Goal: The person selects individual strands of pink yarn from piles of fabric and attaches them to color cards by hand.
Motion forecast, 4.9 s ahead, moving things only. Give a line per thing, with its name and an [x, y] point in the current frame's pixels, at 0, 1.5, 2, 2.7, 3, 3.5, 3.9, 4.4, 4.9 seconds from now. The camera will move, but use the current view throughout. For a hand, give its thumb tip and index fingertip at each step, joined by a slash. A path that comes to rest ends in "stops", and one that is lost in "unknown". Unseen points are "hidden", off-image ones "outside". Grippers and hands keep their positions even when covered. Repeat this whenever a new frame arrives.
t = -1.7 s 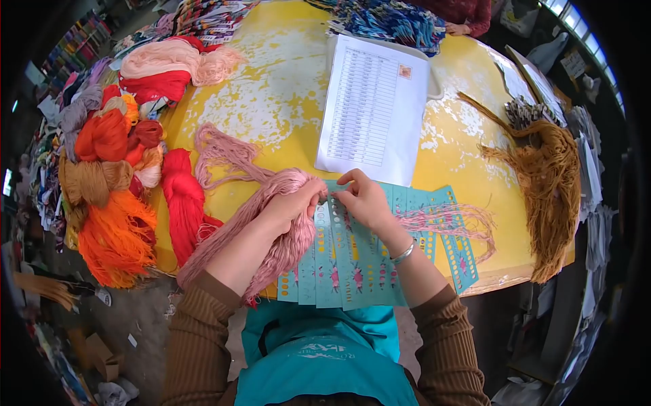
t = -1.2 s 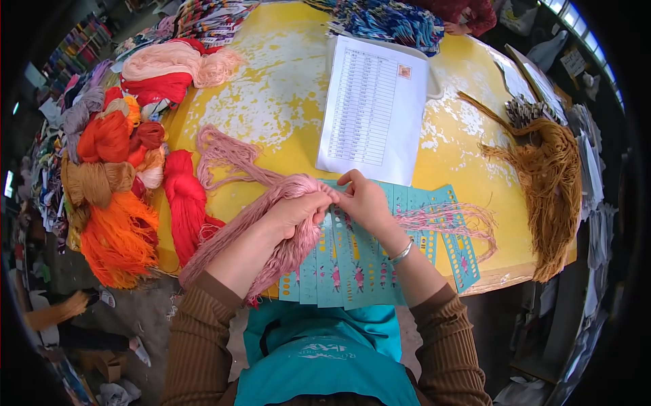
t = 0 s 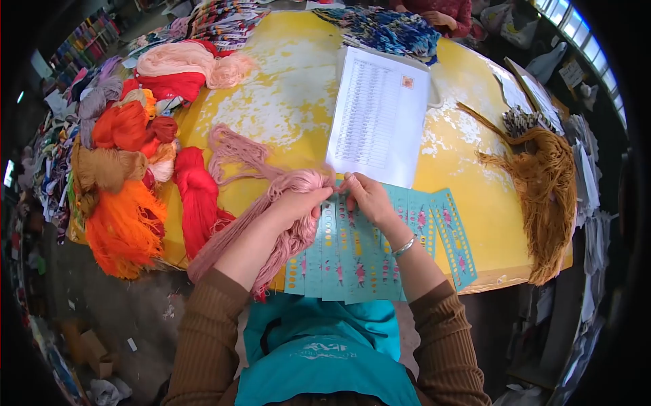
large pink yarn skein: [277, 213] [133, 363] [138, 347] [166, 330] [197, 306] [201, 300] [201, 295] [204, 279] [197, 277]
red yarn skein: [198, 201] [198, 201] [211, 223] [210, 216] [281, 275] [542, 269] [436, 179] [223, 79] [220, 111]
thin bunch of pink strands: [328, 183] [234, 170] hidden hidden hidden hidden hidden hidden hidden
left hand: [326, 185]/[331, 186] [72, 383]/[75, 384] [78, 383]/[77, 380] [116, 311]/[117, 307] [149, 292]/[150, 290] [151, 276]/[154, 276] [167, 266]/[173, 266] [183, 251]/[189, 253] [194, 257]/[205, 249]
right hand: [347, 176]/[344, 192] [281, 194]/[283, 189] [186, 222]/[194, 196] [203, 196]/[179, 202] [288, 249]/[243, 262] [575, 222]/[566, 206] [467, 115]/[421, 94] [215, 90]/[220, 86] [276, 228]/[276, 225]

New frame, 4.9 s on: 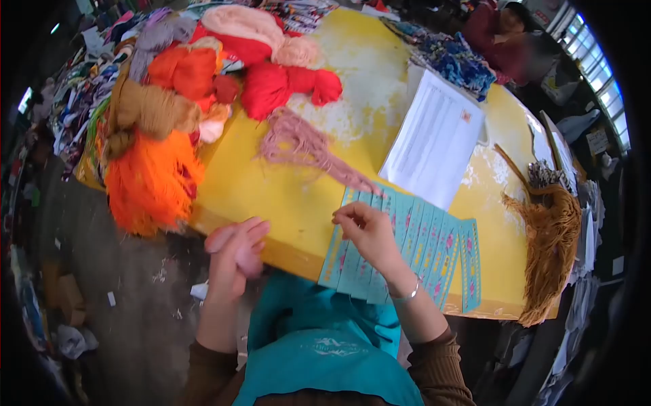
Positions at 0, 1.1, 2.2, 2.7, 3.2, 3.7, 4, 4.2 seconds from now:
large pink yarn skein: [240, 252] [305, 299] [306, 295] [305, 293] [318, 309] [317, 310] [312, 297] [312, 297]
left hand: [244, 230]/[255, 224] [338, 300]/[341, 284] [340, 298]/[342, 277] [334, 297]/[338, 277] [324, 291]/[355, 280] [325, 294]/[357, 286] [333, 299]/[345, 282] [333, 299]/[343, 283]
right hand: [339, 219]/[337, 216] [349, 302]/[347, 304] [349, 301]/[346, 303] [370, 294]/[365, 299] [332, 303]/[335, 300] [342, 300]/[345, 302] stops

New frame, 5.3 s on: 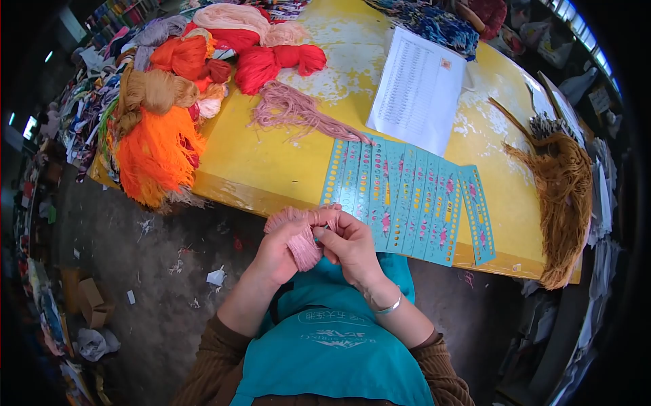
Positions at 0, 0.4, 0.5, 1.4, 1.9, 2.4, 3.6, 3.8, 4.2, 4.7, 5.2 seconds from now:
large pink yarn skein: [297, 238] [291, 232] [289, 230] [213, 225] [168, 221] [336, 137] [341, 158] stops
thin bunch of pink strands: hidden hidden hidden [383, 169] [556, 195] [491, 170] [470, 177] stops
left hand: [302, 220]/[332, 215] [311, 225]/[329, 216] [311, 223]/[327, 217] [129, 202]/[128, 215] [112, 188]/[116, 180] [394, 133]/[392, 128] [390, 143]/[387, 145] [391, 146]/[391, 141] [386, 147]/[384, 155] [378, 135]/[378, 141] [393, 149]/[391, 157]
right hand: [320, 228]/[316, 226] [328, 228]/[327, 228] [329, 229]/[329, 229] [495, 108]/[490, 118] [602, 145]/[601, 140] [415, 148]/[410, 119] [400, 144]/[400, 145] [400, 145]/[401, 145] [397, 145]/[399, 143] [394, 144]/[398, 143] [398, 134]/[398, 135]

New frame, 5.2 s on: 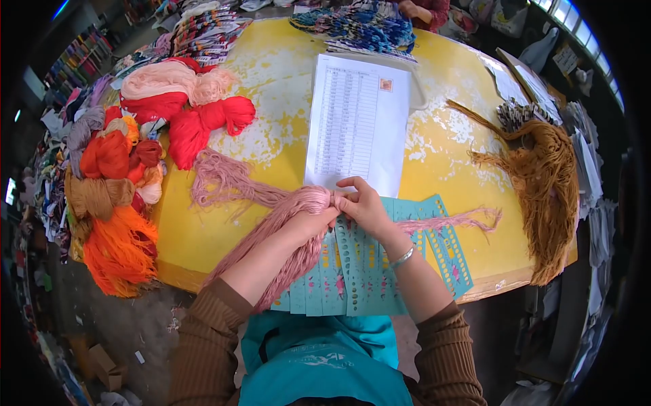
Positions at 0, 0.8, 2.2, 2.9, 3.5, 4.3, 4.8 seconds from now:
large pink yarn skein: [280, 228] [251, 240] [160, 245] [178, 346] [184, 317] [235, 337] [228, 327]
thin bunch of pink strands: [432, 222] [305, 202] [199, 181] [229, 187] stops
left hand: [336, 208]/[336, 217] [278, 194]/[287, 189] [84, 179]/[89, 172] [139, 310]/[151, 304] [159, 297]/[190, 271] [235, 321]/[264, 309] [251, 326]/[250, 302]
right hand: [336, 195]/[340, 191] [339, 190]/[338, 206] [343, 201]/[339, 193] [247, 237]/[241, 226] [209, 255]/[209, 252] [263, 325]/[261, 326] [271, 325]/[269, 325]

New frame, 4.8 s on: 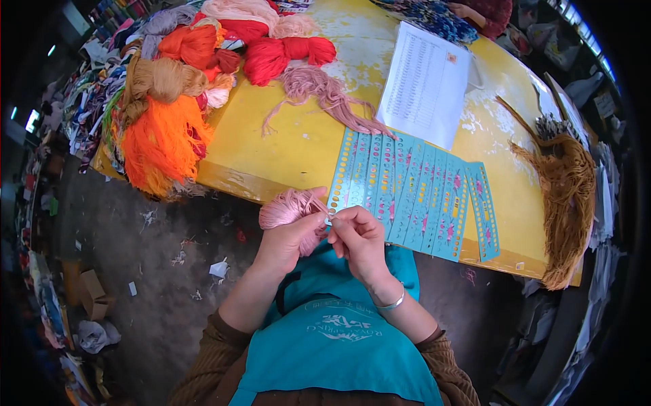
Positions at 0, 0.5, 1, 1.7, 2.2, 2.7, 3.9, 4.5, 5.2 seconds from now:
large pink yarn skein: [290, 216] [291, 215] [290, 216] [292, 216] [292, 216] [294, 217] [304, 228] [301, 220] [299, 219]
left hand: [319, 215]/[322, 192] [321, 219]/[321, 192] [320, 221]/[321, 192] [322, 223]/[323, 192] [322, 221]/[323, 191] [325, 224]/[327, 197] [308, 204]/[334, 203] [317, 220]/[329, 203] [318, 224]/[328, 203]
right hand: [338, 220]/[336, 221] [338, 221]/[335, 221] [339, 219]/[336, 221] [338, 220]/[335, 221] [331, 226]/[331, 221] [335, 223]/[337, 223] [326, 228]/[328, 226] [330, 222]/[332, 223] [332, 221]/[334, 221]

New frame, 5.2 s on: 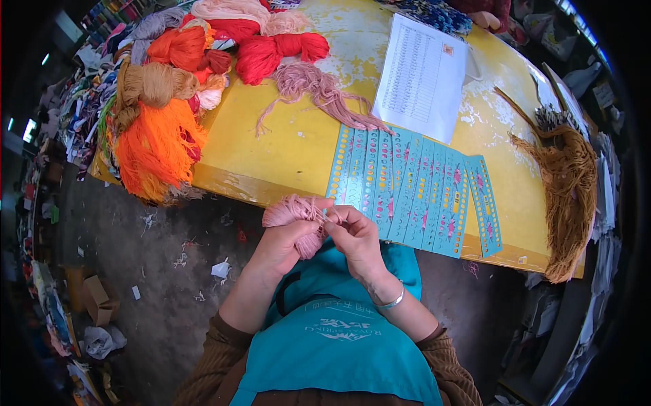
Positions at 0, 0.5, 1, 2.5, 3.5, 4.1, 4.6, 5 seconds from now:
large pink yarn skein: [295, 221] [293, 220] [291, 221] [287, 219] [172, 206] [346, 127] [353, 137] [348, 139]
thin bunch of pink strands: hidden hidden hidden hidden [518, 166] [511, 156] [494, 161] [491, 164]
left hand: [314, 225]/[324, 203] [311, 225]/[321, 204] [301, 228]/[314, 215] [298, 208]/[316, 196] [92, 176]/[93, 180] [425, 118]/[423, 120] [417, 124]/[414, 132] [415, 125]/[411, 135]
right hand: [329, 222]/[330, 222] [325, 224]/[328, 221] [345, 216]/[340, 211] [325, 217]/[328, 216] [614, 136]/[611, 131] [444, 130]/[440, 112] [428, 133]/[426, 131] [425, 137]/[426, 140]

